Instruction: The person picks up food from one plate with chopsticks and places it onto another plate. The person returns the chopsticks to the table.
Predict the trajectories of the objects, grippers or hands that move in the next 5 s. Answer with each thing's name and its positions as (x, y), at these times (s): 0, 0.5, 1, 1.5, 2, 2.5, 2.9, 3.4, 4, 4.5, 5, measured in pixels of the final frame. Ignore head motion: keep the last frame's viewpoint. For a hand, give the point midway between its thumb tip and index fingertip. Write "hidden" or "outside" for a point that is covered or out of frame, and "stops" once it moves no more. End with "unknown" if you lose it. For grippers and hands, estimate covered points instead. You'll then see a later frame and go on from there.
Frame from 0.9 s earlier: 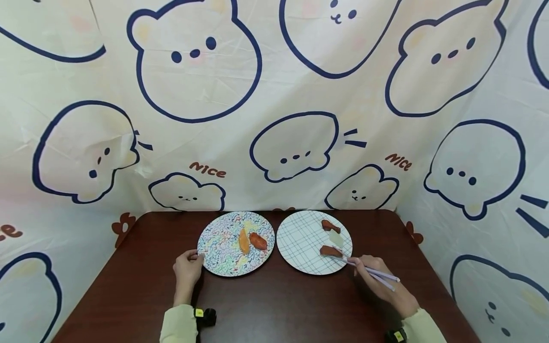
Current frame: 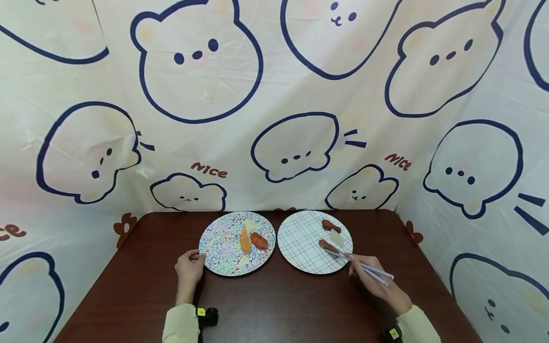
brown meat slice: (329, 247) (328, 244) (328, 245) (327, 241) (326, 235) (329, 244) (328, 246) (334, 249) (335, 250) (333, 250) (330, 240)

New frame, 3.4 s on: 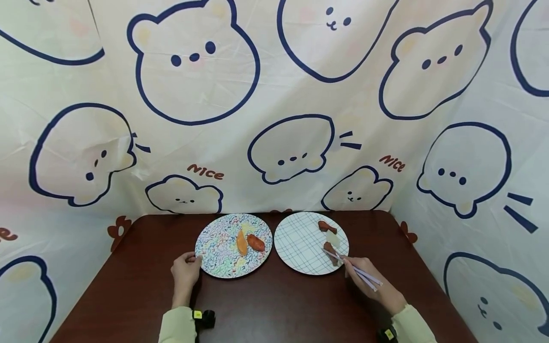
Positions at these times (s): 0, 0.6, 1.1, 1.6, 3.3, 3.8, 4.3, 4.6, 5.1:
pair of lavender chopsticks: (353, 268) (357, 270) (353, 274) (353, 267) (334, 262) (325, 261) (310, 263) (301, 264) (285, 269)
brown meat slice: (330, 250) (331, 251) (330, 250) (327, 241) (310, 234) (298, 234) (283, 239) (274, 242) (258, 249)
right hand: (336, 263) (340, 267) (336, 266) (335, 258) (318, 252) (318, 250) unknown

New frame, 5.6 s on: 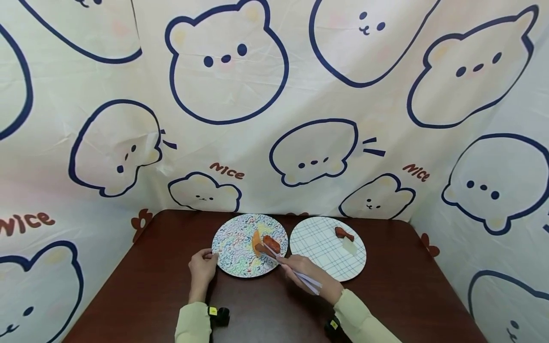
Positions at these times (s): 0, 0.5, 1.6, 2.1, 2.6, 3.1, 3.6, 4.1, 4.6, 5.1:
pair of lavender chopsticks: (290, 268) (287, 265) (290, 267) (295, 267) (309, 267) (332, 263) (368, 262) (379, 263) (378, 263) (373, 263)
right hand: (274, 265) (271, 261) (276, 266) (281, 268) (292, 267) (317, 265) (351, 259) (364, 261) (362, 258) (357, 256)

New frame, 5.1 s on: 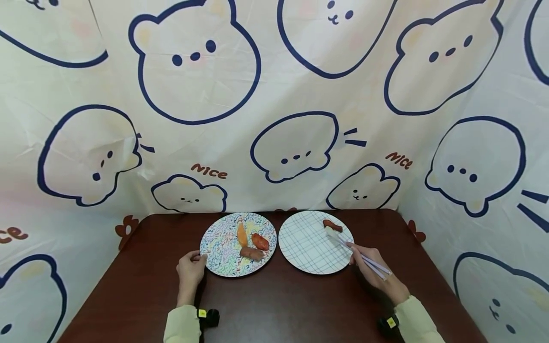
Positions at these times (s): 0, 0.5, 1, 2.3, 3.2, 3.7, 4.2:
pair of lavender chopsticks: (359, 254) (355, 257) (352, 255) (339, 249) (318, 248) (305, 249) (285, 254)
pale translucent food slice: (334, 236) (328, 239) (325, 237) (312, 233) (292, 232) (276, 233) (254, 240)
right hand: (343, 248) (338, 250) (335, 250) (324, 252) (304, 249) (290, 253) (271, 257)

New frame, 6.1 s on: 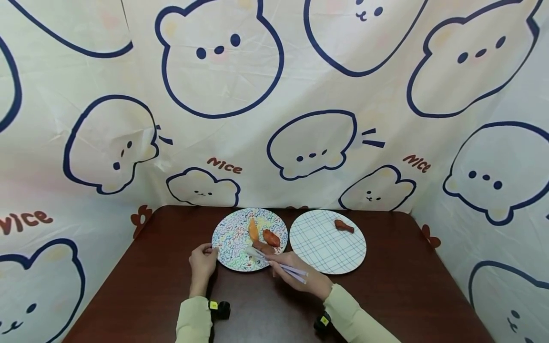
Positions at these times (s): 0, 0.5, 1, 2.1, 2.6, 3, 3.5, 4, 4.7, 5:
pair of lavender chopsticks: (278, 263) (278, 264) (283, 266) (327, 254) (360, 245) (366, 242) (367, 242) (366, 240) (362, 236) (360, 236)
right hand: (261, 263) (261, 264) (267, 269) (314, 257) (346, 246) (349, 237) stops

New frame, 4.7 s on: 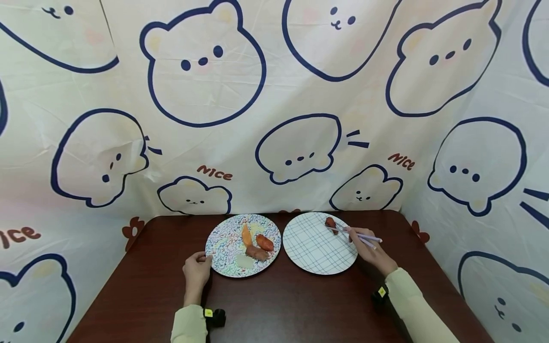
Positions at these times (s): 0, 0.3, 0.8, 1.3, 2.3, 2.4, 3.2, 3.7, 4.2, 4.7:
pair of lavender chopsticks: (353, 234) (351, 234) (349, 234) (350, 235) (348, 239) (349, 239) (345, 246) (342, 247) (336, 245) (330, 245)
dark red chicken drumstick: (331, 224) (330, 223) (328, 222) (329, 223) (327, 220) (327, 220) (323, 222) (320, 221) (312, 221) (303, 220)
right hand: (342, 234) (339, 236) (337, 236) (338, 235) (334, 234) (333, 234) (329, 238) (326, 239) (319, 237) (312, 237)

